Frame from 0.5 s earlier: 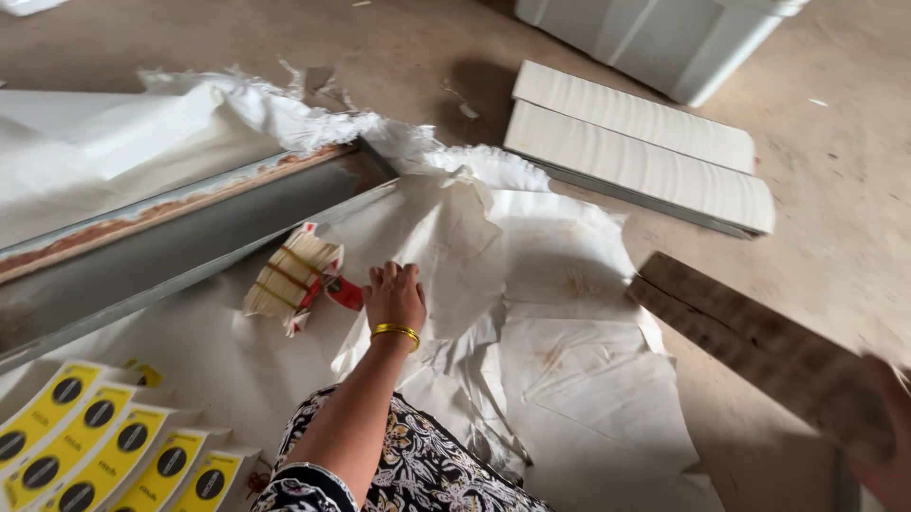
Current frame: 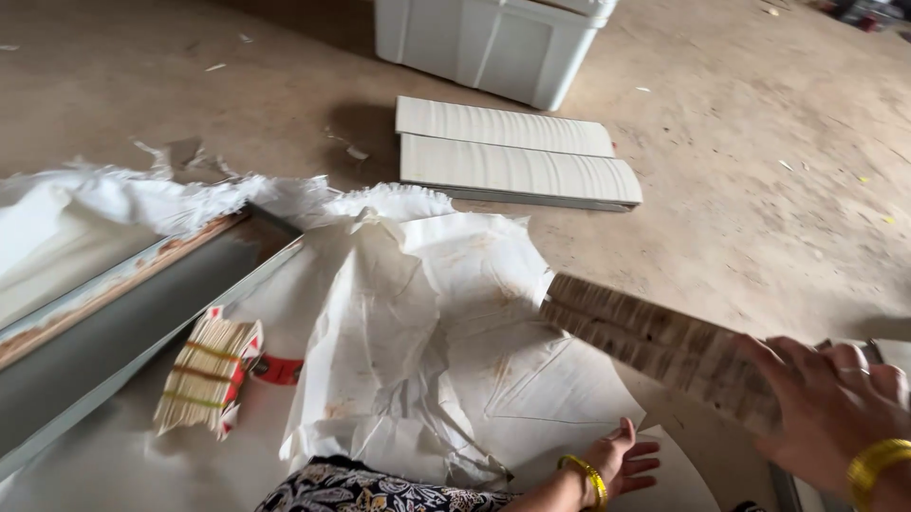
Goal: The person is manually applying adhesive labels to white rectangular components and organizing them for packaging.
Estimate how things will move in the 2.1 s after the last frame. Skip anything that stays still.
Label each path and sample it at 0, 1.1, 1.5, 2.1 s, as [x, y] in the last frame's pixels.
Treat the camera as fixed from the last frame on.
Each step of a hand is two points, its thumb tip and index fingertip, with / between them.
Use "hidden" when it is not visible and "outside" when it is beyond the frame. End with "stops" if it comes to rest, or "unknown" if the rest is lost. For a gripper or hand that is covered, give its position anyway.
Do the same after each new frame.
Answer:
long wooden block: [669, 351] [560, 317] [578, 311] [590, 321]
left hand: [626, 419]/[633, 424] [565, 360]/[540, 353] [587, 356]/[552, 326] [545, 355]/[536, 339]
right hand: [759, 437]/[753, 339] [607, 418]/[637, 368] [597, 416]/[630, 376] [592, 404]/[638, 364]

